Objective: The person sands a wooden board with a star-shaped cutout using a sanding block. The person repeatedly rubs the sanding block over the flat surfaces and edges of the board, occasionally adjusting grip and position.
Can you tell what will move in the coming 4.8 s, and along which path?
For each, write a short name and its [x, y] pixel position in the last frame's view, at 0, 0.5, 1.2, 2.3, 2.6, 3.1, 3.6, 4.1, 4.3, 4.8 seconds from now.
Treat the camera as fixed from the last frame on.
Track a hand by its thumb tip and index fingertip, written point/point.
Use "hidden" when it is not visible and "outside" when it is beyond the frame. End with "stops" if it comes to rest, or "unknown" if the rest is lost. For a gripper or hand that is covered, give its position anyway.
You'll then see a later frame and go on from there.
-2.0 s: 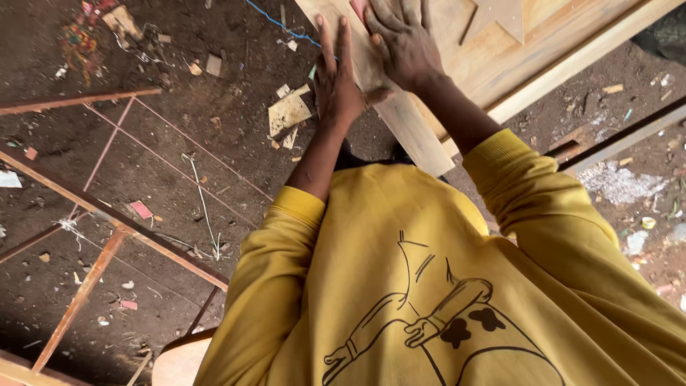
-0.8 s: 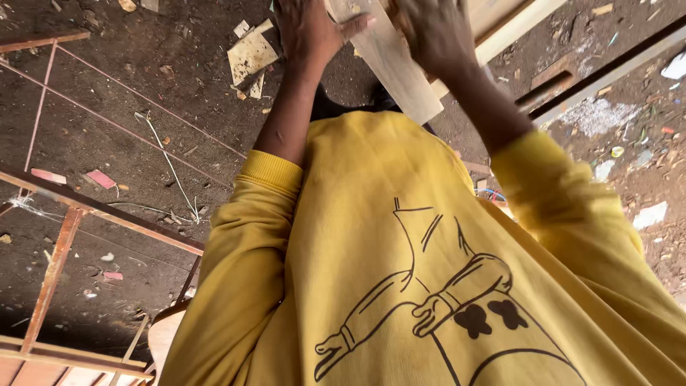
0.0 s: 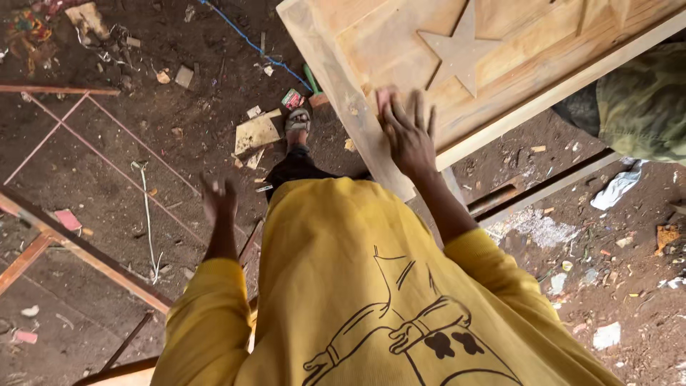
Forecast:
pink sanding block: [386, 100] [412, 120] [419, 63] [399, 40] [400, 121] [402, 126] [404, 110] [390, 75] [402, 112] [402, 135]
left hand: [228, 173]/[200, 169] [256, 193]/[254, 194] [267, 188]/[260, 191] [247, 161]/[246, 159] [235, 178]/[234, 179] [246, 167]/[245, 167] [232, 166]/[238, 167] [241, 153]/[238, 155] [238, 154]/[236, 155] [227, 191]/[231, 194]
right hand: [388, 127]/[386, 100] [402, 145]/[405, 120] [410, 88]/[416, 66] [398, 75]/[403, 47] [402, 141]/[397, 114] [402, 142]/[402, 117] [397, 135]/[402, 108] [386, 106]/[390, 80] [392, 140]/[395, 114] [395, 156]/[398, 132]

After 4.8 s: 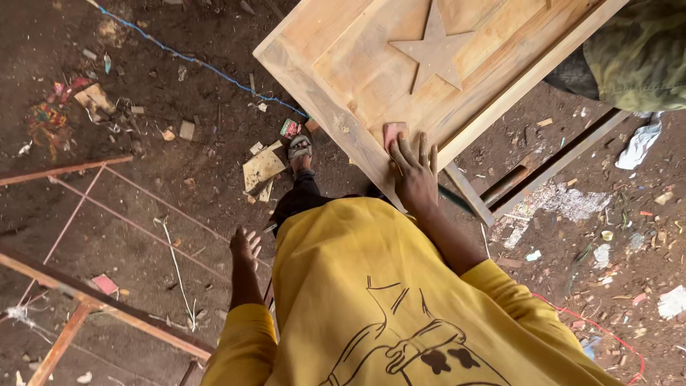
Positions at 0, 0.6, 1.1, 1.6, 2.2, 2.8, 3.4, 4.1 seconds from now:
pink sanding block: [394, 135] [369, 99] [373, 70] [377, 76] [377, 78] [379, 68] [407, 50] [418, 45]
left hand: [243, 224]/[248, 227] [238, 204]/[240, 204] [236, 166]/[243, 170] [210, 139]/[216, 145] [236, 173]/[240, 182] [220, 143]/[222, 145] [155, 115]/[162, 128] outside
right hand: [392, 156]/[390, 133] [363, 130]/[366, 103] [353, 104]/[370, 74] [354, 110]/[370, 85] [339, 117]/[369, 77] [352, 105]/[372, 75] [360, 64]/[403, 53] [373, 47]/[418, 43]

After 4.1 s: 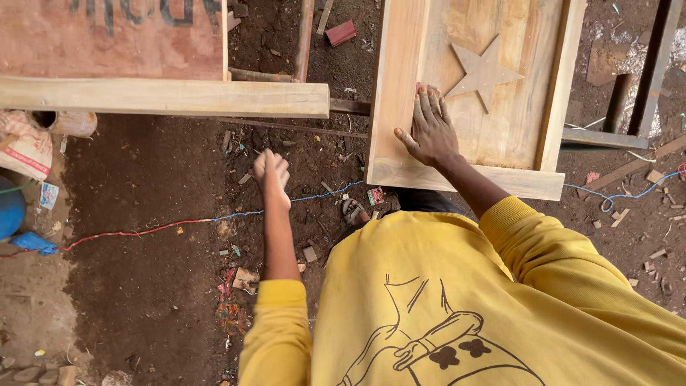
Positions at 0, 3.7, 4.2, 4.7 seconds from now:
pink sanding block: [423, 92] [410, 32] [406, 97] hidden
left hand: [266, 151]/[266, 162] [248, 98]/[201, 117] [244, 95]/[199, 118] [240, 88]/[195, 120]
right hand: [396, 124]/[420, 89] [389, 80]/[406, 44] [378, 132]/[400, 100] [408, 45]/[408, 21]

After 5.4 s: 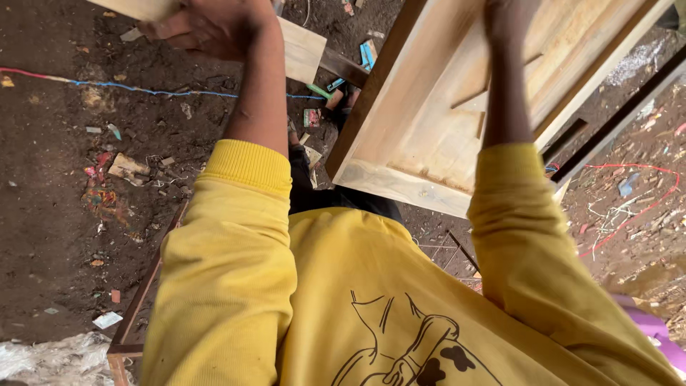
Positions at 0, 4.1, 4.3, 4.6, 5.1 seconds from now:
pink sanding block: hidden hidden hidden [476, 63] [459, 123]
left hand: outside/[120, 5] outside outside outside outside/[132, 1]

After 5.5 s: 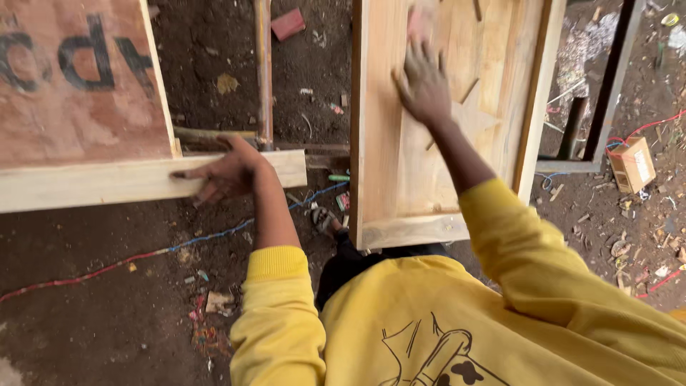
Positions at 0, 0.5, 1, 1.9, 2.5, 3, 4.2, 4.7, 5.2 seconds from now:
pink sanding block: [419, 26] outside [420, 76] [431, 53] [439, 35] [415, 175] [433, 149] [448, 177] [510, 173]
left hand: [217, 136]/[169, 177] [219, 128]/[165, 166] [219, 124]/[159, 162] [195, 123]/[138, 165] [210, 107]/[152, 161] [240, 290]/[220, 291] [273, 296]/[277, 290] [263, 254]/[254, 244] [403, 190]/[389, 153]
right hand: [392, 86]/[408, 53] [400, 46]/[422, 21] [393, 116]/[413, 84] unknown

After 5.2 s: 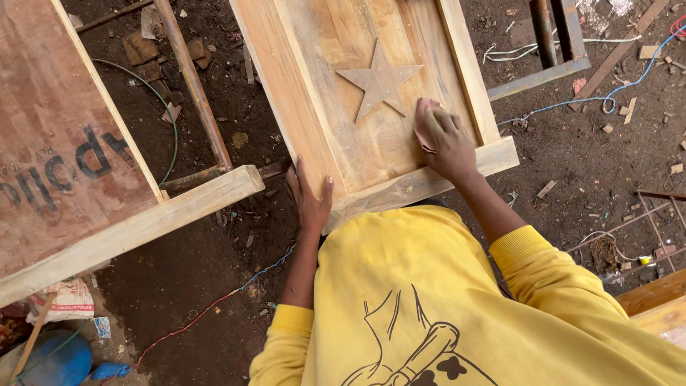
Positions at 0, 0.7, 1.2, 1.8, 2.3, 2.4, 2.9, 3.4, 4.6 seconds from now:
pink sanding block: [427, 116] [431, 84] [431, 77] [409, 85] [412, 84] [406, 90] [405, 95] [427, 81] [412, 95]
right hand: [425, 140]/[424, 108] [424, 113]/[417, 82] [427, 110]/[408, 88] [419, 117]/[401, 96] [423, 117]/[404, 90] [416, 118]/[401, 91] [404, 127]/[401, 105] [411, 107]/[406, 88] [391, 107]/[412, 82]

